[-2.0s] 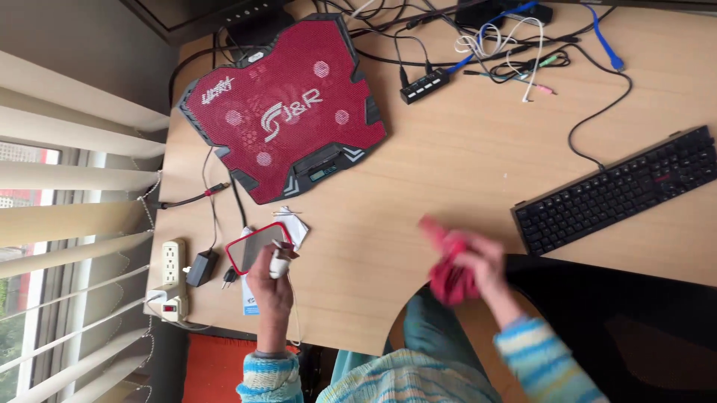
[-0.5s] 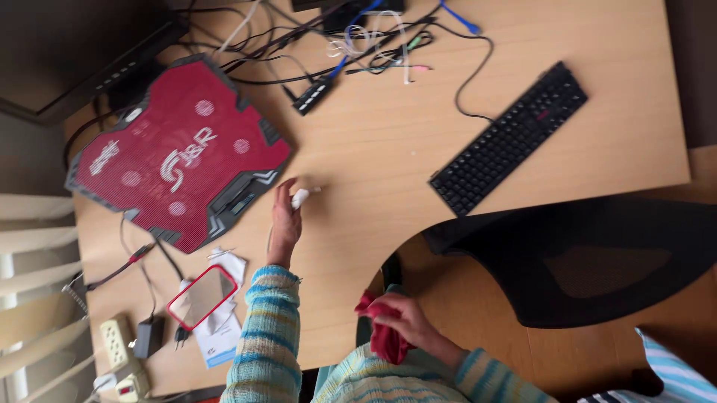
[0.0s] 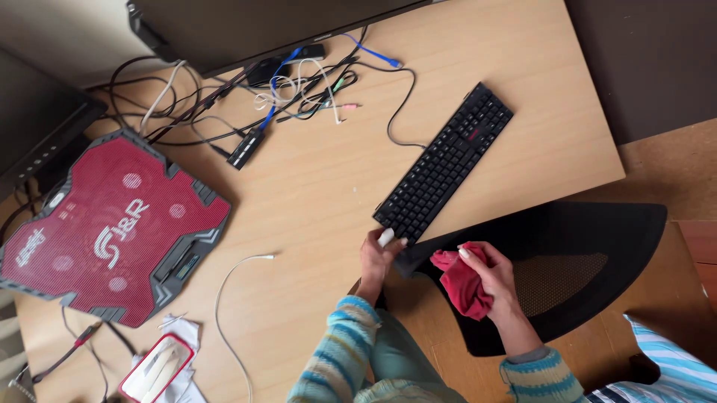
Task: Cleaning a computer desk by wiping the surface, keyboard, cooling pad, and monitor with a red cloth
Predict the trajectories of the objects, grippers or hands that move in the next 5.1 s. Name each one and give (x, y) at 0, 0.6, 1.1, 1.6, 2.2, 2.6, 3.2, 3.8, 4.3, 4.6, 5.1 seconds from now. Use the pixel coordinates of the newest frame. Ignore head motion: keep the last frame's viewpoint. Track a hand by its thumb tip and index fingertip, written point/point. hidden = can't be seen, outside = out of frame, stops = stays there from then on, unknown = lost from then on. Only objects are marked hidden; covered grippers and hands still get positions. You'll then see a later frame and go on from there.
red cloth: (462, 282) (464, 273) (488, 230) (458, 148) (487, 145) (470, 155) (459, 118) (338, 174) (463, 109) (483, 112) (519, 96)
black keyboard: (445, 165) (442, 160) (418, 146) (411, 137) (410, 142) (411, 140) stops
small white tissue wad: (385, 237) (377, 220) (329, 184) (331, 172) (335, 165) (334, 160) (345, 203) (340, 219) (339, 277) (338, 299) (330, 306)
left hand: (405, 241)/(381, 232) (393, 214)/(375, 224) (342, 183)/(325, 186) (340, 179)/(331, 163) (329, 179)/(329, 164) (327, 172)/(322, 160) (351, 210)/(337, 184) (348, 225)/(330, 199) (341, 277)/(336, 258) (343, 295)/(336, 278) (334, 303)/(328, 287)
right hand: (454, 253)/(458, 246) (459, 243)/(459, 241) (486, 206)/(485, 203) (458, 126)/(464, 116) (494, 117)/(497, 109) (462, 145)/(468, 123) (463, 102)/(479, 81) (323, 186)/(311, 173) (454, 117)/(442, 100) (479, 100)/(476, 79) (489, 102)/(479, 84)

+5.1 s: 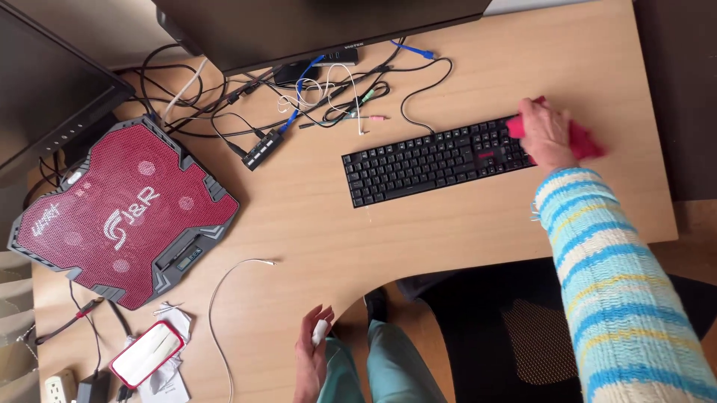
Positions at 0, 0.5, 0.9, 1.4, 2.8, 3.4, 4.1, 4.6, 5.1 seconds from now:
red cloth: (566, 137) (514, 154) (417, 178) (440, 237) (267, 250) (278, 292) stops
phone in red case: (147, 354) (147, 354) (147, 354) (147, 354) (147, 354) (148, 351) (185, 384) (266, 281) (325, 211)
small white tissue wad: (319, 331) (312, 339) (312, 338) (285, 350) outside (112, 393) (131, 402) (166, 363) (167, 315)
left hand: (323, 329)/(321, 310) (315, 340)/(316, 318) (314, 340)/(317, 319) (287, 354)/(289, 332) outside (127, 387)/(91, 393) (141, 397)/(141, 402) (172, 362)/(161, 348) (157, 327)/(160, 320)
right hand: (529, 138)/(522, 117) (509, 140)/(523, 124) (396, 172)/(405, 152) (428, 213)/(429, 202) (254, 264)/(229, 251) (267, 309)/(241, 295) (183, 391)/(162, 348) (257, 322)/(268, 277) (312, 232)/(332, 204)

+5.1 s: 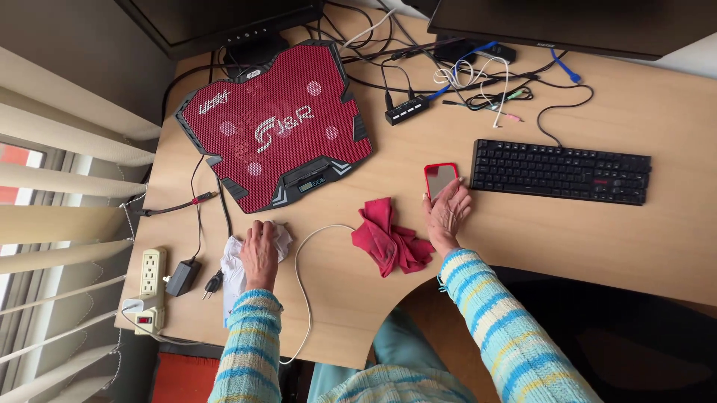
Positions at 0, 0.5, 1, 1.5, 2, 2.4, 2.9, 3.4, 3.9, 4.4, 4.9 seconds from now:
small white tissue wad: (276, 231) (275, 235) (366, 253) (236, 269) (289, 269) hidden hidden hidden hidden hidden hidden
crumpled white tissue: (281, 241) (281, 241) (281, 241) (281, 241) (304, 260) (260, 264) (277, 293) (390, 323) outside outside hidden
crumpled white tissue: (234, 260) (234, 260) (234, 260) (234, 258) (234, 257) (233, 252) (242, 281) (390, 335) outside outside hidden
bunch of cotton swabs: (281, 222) (287, 222) (429, 198) (442, 186) (445, 192) stops
left hand: (264, 238)/(269, 232) (286, 231)/(281, 226) (370, 256)/(369, 241) (264, 253)/(219, 266) (296, 267)/(278, 265) (254, 257)/(221, 249) (249, 291)/(246, 256) (377, 343)/(400, 313) outside outside outside
right hand: (426, 199)/(462, 178) (405, 215)/(406, 199) (424, 201)/(422, 210) (443, 194)/(449, 185) (359, 265)/(369, 232) (367, 256)/(373, 230) (334, 277)/(341, 241) (384, 367)/(407, 318) outside outside outside/(705, 384)

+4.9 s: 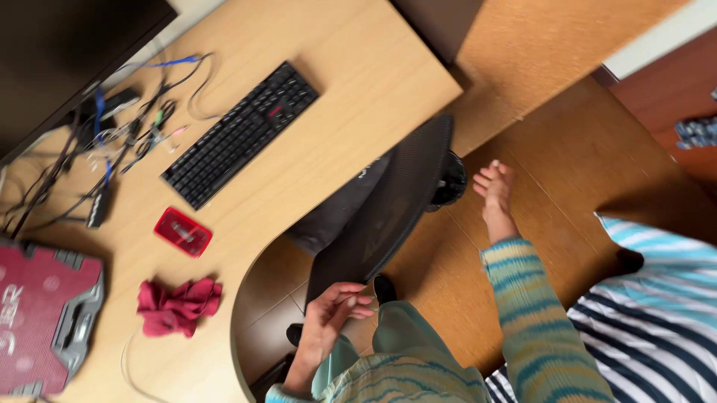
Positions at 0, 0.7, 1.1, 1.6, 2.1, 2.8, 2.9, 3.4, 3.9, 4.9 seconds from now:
red cloth: (177, 307) (177, 307) (171, 303) (206, 278) (171, 305) (180, 301) (180, 301) (180, 301) (180, 301) (171, 276)
white charging cable: (125, 369) (125, 369) (125, 369) (125, 369) (125, 369) (125, 369) (125, 369) (125, 369) (125, 369) (134, 381)
white and blue paper leaflets: outside outside outside outside outside (152, 402) (172, 390) outside outside outside
left hand: (352, 299)/(363, 290) (215, 371)/(215, 363) outside outside outside outside outside outside outside (131, 381)/(134, 379)
right hand: (495, 162)/(494, 163) (235, 280)/(229, 271) (167, 339)/(148, 311) (205, 316)/(190, 297) (143, 366)/(132, 339) outside/(128, 392) outside/(138, 395) (168, 369)/(166, 362) (158, 325)/(146, 324) (150, 304)/(139, 274)

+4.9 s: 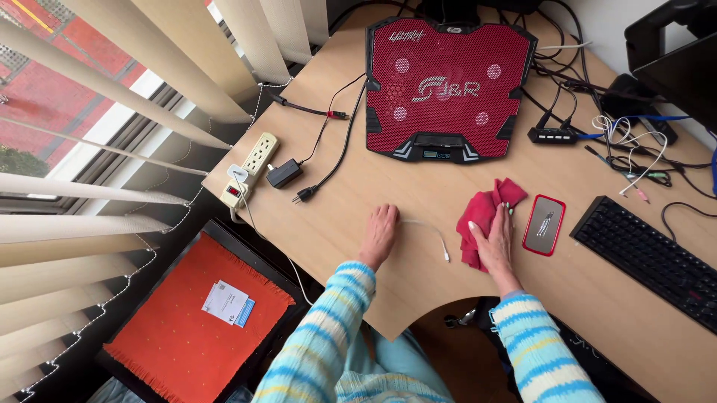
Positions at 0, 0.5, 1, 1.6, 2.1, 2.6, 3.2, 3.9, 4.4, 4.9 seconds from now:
red cloth: (486, 221) (438, 198) (362, 187) (295, 251) (378, 293) (513, 91) (449, 52) (427, 145) (457, 128) (518, 149)
white charging cable: (392, 223) (300, 301) (262, 237) (234, 199) (262, 238) (349, 171) (346, 139) stops
left hand: (394, 221)/(395, 222) (293, 309)/(271, 335) (256, 215)/(223, 200) (239, 207)/(233, 177) (252, 207)/(262, 232) (298, 105)/(307, 96) (378, 149)/(365, 119) (379, 144)/(378, 130) (384, 149)/(375, 131) (385, 149)/(376, 131)
right hand: (477, 223)/(502, 203) (408, 190)/(438, 177) (333, 191)/(343, 165) (284, 271)/(274, 252) (379, 300)/(370, 287) (518, 73)/(542, 58) (423, 50)/(439, 26) (446, 153)/(432, 143) (445, 144)/(431, 136) (497, 135)/(492, 142)

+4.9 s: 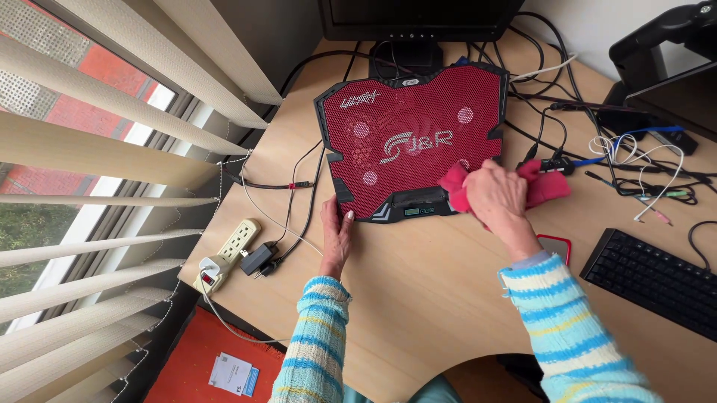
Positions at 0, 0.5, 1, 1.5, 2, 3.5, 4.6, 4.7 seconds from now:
red cloth: (502, 186) (457, 211) (391, 217) (465, 209) (381, 233) (387, 237) (469, 277) (453, 282)
red laptop cooling pad: (412, 143) (411, 144) (409, 144) (408, 142) (409, 140) (427, 122) (408, 150) (409, 149)
left hand: (353, 210)/(342, 192) (354, 210)/(342, 191) (352, 211)/(341, 193) (352, 211)/(341, 193) (346, 210)/(341, 194) (344, 175)/(348, 186) (339, 196)/(335, 197) (340, 205)/(324, 198)
right hand: (473, 181)/(470, 185) (406, 198)/(404, 201) (374, 215)/(371, 201) (488, 181)/(489, 182) (369, 236)/(389, 220) (379, 202)/(380, 190) (494, 257)/(505, 234) (456, 261)/(491, 241)

